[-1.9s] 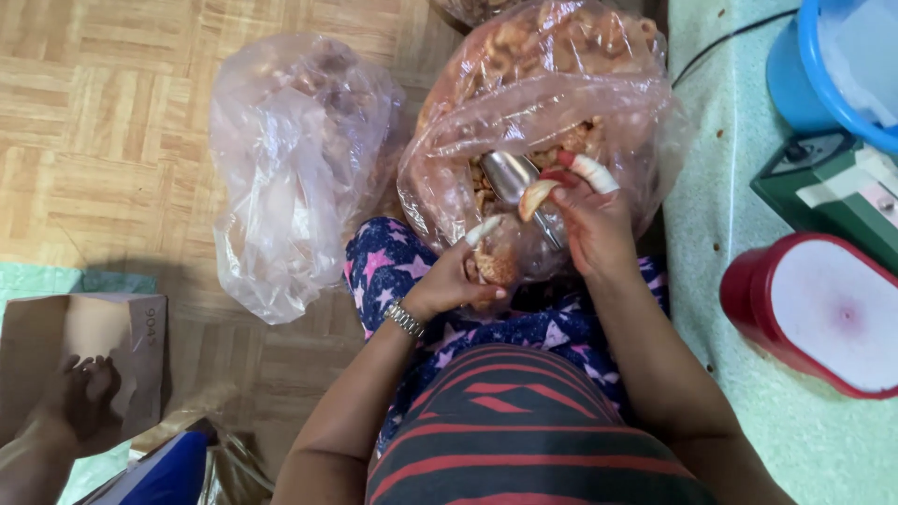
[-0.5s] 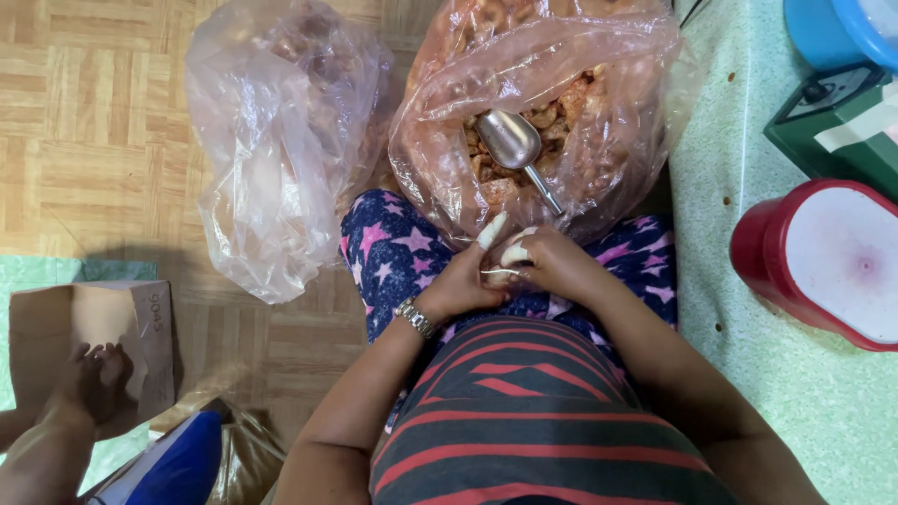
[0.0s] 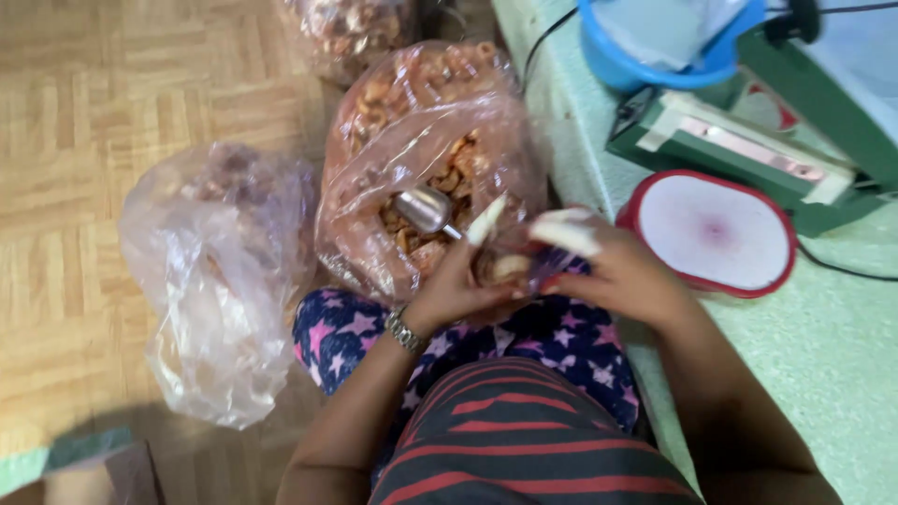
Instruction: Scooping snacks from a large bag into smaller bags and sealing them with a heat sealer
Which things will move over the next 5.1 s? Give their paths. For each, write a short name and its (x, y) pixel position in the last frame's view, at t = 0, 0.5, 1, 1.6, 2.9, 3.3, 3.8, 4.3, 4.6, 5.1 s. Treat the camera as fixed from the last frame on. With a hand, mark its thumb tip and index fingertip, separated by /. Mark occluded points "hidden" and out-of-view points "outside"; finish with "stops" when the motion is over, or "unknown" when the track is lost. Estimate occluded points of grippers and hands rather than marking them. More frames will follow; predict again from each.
small clear snack bag: (507, 267) (743, 216) (739, 228) (740, 233) (657, 193) (659, 171) (637, 180) (654, 186) (681, 212) (708, 226)
left hand: (523, 305)/(506, 213) (753, 252)/(795, 128) (754, 192)/(755, 110) (753, 182)/(780, 137) (586, 139)/(592, 84) (591, 135)/(619, 96) (568, 144)/(585, 88) (588, 130)/(600, 81) (651, 132)/(663, 87) (669, 156)/(679, 127)
right hand: (541, 287)/(533, 230) (796, 241)/(874, 167) (789, 223)/(837, 176) (788, 220)/(847, 174) (658, 101)/(650, 90) (699, 88)/(688, 70) (640, 95)/(621, 81) (668, 91)/(654, 79) (736, 131)/(718, 110) (750, 134)/(732, 124)

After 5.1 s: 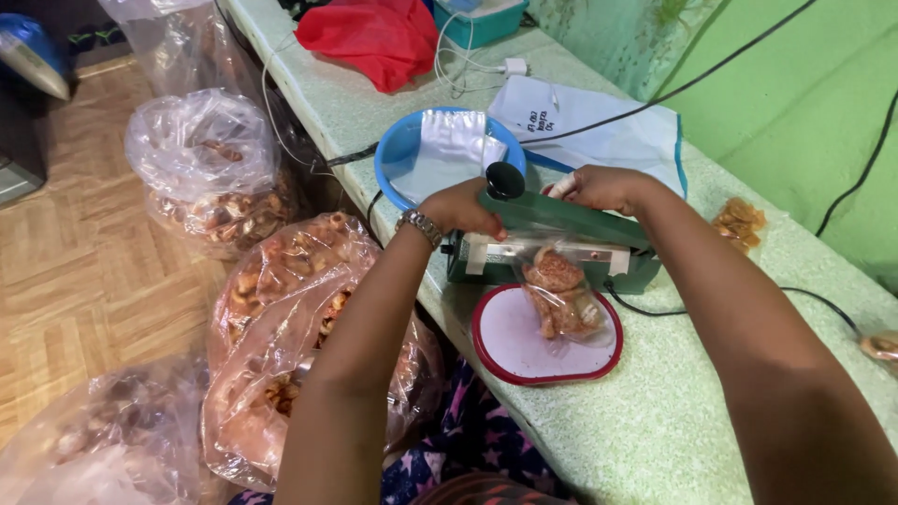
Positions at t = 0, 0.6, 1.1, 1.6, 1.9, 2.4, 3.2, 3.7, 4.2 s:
small clear snack bag: (558, 288) (556, 285) (547, 282) (555, 279) (562, 286) (560, 284) (549, 289) (548, 288) (534, 281)
green heat sealer with hinged arm: (561, 236) (561, 236) (561, 236) (541, 222) (541, 224) (530, 214) (536, 234) (531, 231) (553, 247)
left hand: (503, 244)/(505, 218) (502, 207)/(527, 198) (498, 202)/(518, 185) (521, 126)/(508, 125) (528, 135)/(512, 152) (524, 129)/(509, 157) (531, 135)/(510, 153) (524, 133)/(507, 157) (474, 140)/(486, 140)
right hand: (561, 209)/(547, 204) (553, 213)/(539, 211) (550, 205)/(538, 210) (547, 195)/(546, 205) (540, 203)/(556, 211) (538, 204)/(555, 215) (538, 205)/(547, 210) (538, 205)/(542, 207) (544, 195)/(542, 195)

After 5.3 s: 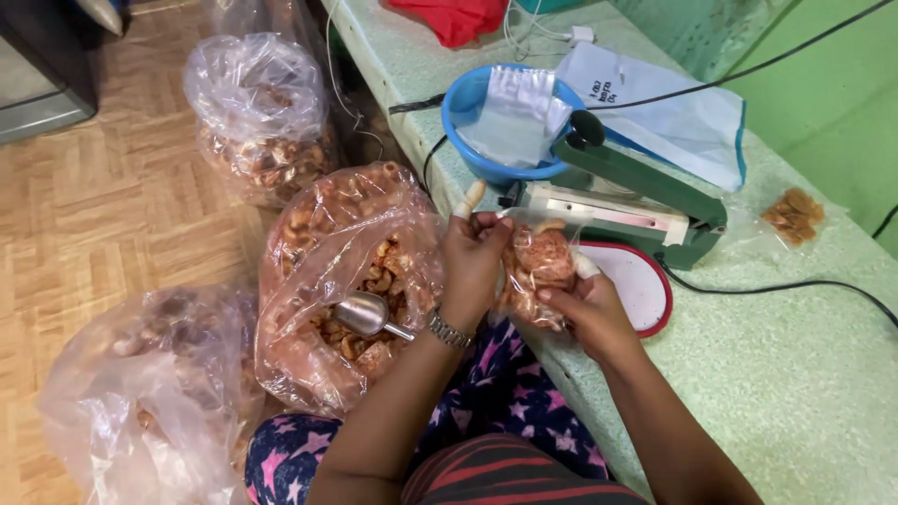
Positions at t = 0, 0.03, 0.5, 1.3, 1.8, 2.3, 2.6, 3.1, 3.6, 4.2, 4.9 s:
small clear snack bag: (539, 269) (539, 272) (827, 322) hidden hidden hidden hidden hidden hidden hidden hidden
small clear snack bag: hidden hidden hidden (537, 118) (532, 120) (411, 45) (303, 177) (252, 401) (274, 448) (262, 427) (250, 375)
metal scoop: (366, 314) (366, 314) (366, 314) (366, 314) (366, 314) (366, 314) (366, 314) (358, 313) (377, 308) (363, 332) (365, 333)
left hand: (511, 221)/(477, 186) (511, 223)/(479, 188) (503, 176)/(519, 152) (522, 136)/(528, 101) (522, 130)/(539, 107) (447, 69)/(448, 44) (323, 182)/(299, 155) (238, 400)/(215, 389) (248, 428)/(230, 421) (249, 428)/(249, 416) (262, 391)/(243, 370)
right hand: (539, 293)/(552, 250) (542, 291)/(552, 249) (850, 356)/(820, 336) outside (766, 337)/(779, 296) (641, 348)/(649, 306) (472, 366)/(469, 334) (400, 343)/(412, 327) (414, 289)/(416, 291) (410, 325)/(405, 319) (391, 350)/(391, 327)

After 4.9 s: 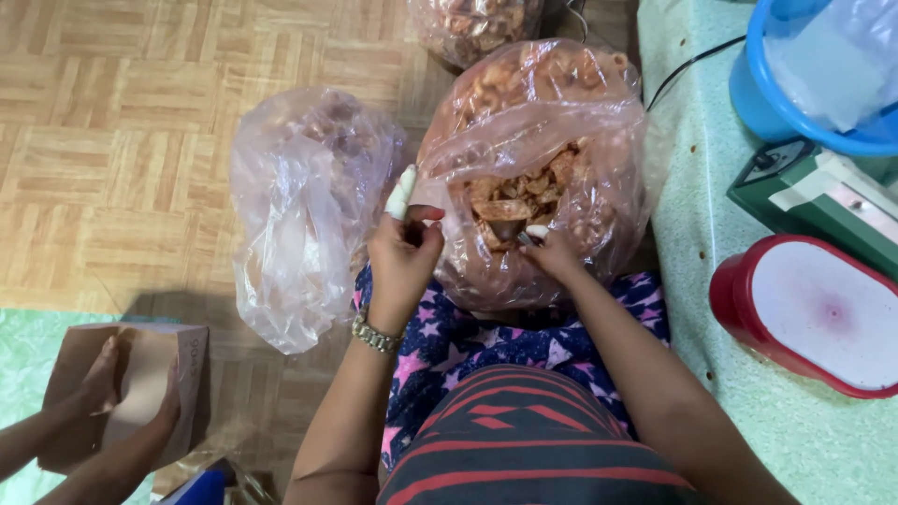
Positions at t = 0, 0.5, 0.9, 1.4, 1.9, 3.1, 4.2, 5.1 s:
small clear snack bag: (435, 210) (473, 196) (485, 197) (495, 193) (486, 198) (493, 201) (473, 194) (402, 214)
metal scoop: (508, 227) (537, 216) (545, 213) (540, 206) (552, 223) (544, 209) (536, 213) (547, 225)
left hand: (437, 230)/(431, 203) (478, 201)/(468, 196) (494, 196)/(481, 194) (507, 191)/(500, 185) (484, 192)/(479, 195) (502, 212)/(496, 198) (480, 193)/(471, 191) (460, 208)/(457, 195)
right hand: (520, 255)/(527, 234) (557, 254)/(564, 231) (573, 248)/(582, 231) (575, 237)/(580, 222) (568, 264)/(579, 242) (579, 243)/(587, 230) (561, 244)/(568, 221) (580, 250)/(585, 243)

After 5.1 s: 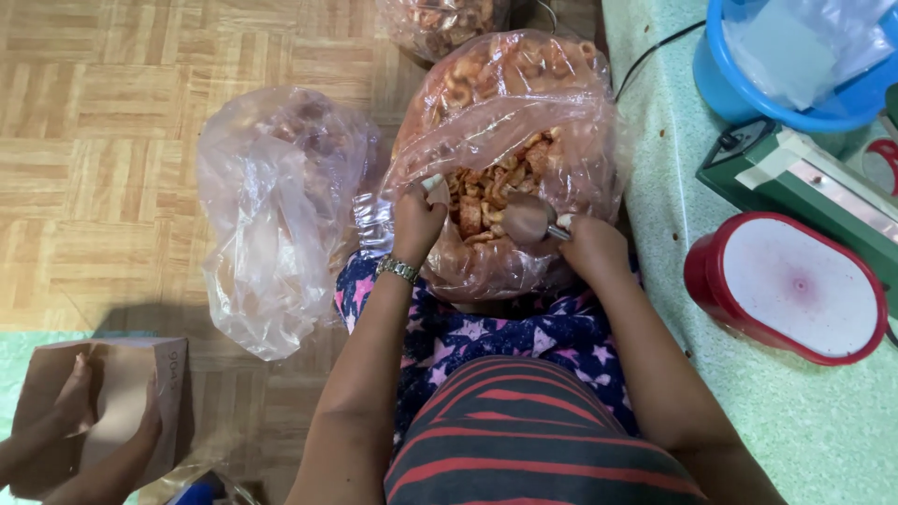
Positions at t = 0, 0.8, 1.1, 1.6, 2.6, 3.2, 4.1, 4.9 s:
small clear snack bag: (382, 216) (385, 228) (387, 224) (389, 223) (389, 219) (396, 204) (478, 211) (484, 211)
metal scoop: (529, 220) (523, 201) (513, 202) (502, 208) (474, 232) (489, 209) (519, 197) (508, 192)
left hand: (440, 207)/(437, 194) (424, 224)/(418, 232) (424, 226)/(420, 234) (424, 227)/(422, 229) (424, 228)/(419, 238) (427, 217)/(422, 219) (477, 216)/(474, 199) (479, 213)/(477, 205)
right hand: (563, 244)/(567, 236) (556, 217)/(557, 216) (537, 227)/(542, 224) (535, 242)/(538, 230) (504, 251)/(497, 231) (513, 246)/(516, 224) (563, 220)/(576, 210) (541, 201)/(553, 184)

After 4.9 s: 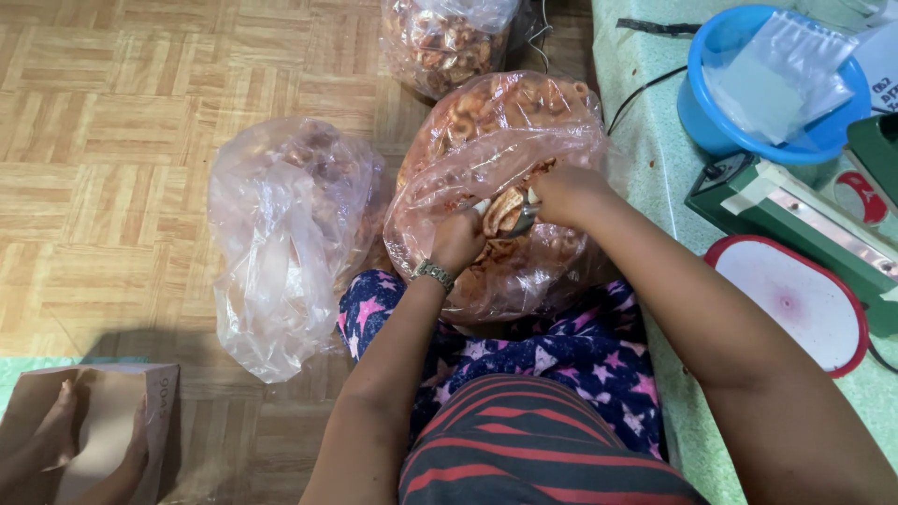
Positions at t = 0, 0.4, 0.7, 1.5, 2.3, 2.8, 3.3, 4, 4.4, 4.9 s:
small clear snack bag: (484, 233) (487, 225) (485, 229) (457, 217) (456, 219) (472, 228) (475, 222) (522, 244) (519, 257) (521, 252)
metal scoop: (511, 213) (517, 215) (511, 227) (504, 207) (485, 222) stops
left hand: (479, 235)/(477, 227) (480, 234)/(481, 224) (479, 234)/(474, 230) (445, 225)/(441, 219) (445, 229)/(445, 206) (472, 227)/(473, 197) (464, 200)/(452, 165) (489, 262)/(480, 234) (489, 269)/(482, 239) (473, 238)/(477, 241)
right hand: (541, 222)/(552, 207) (550, 203)/(551, 212) (538, 204)/(538, 223) (526, 244)/(533, 233) (466, 201)/(469, 177) (480, 227)/(482, 209) (501, 231)/(504, 198) (580, 234)/(596, 205) (565, 257)/(587, 218) (557, 253)/(606, 211)

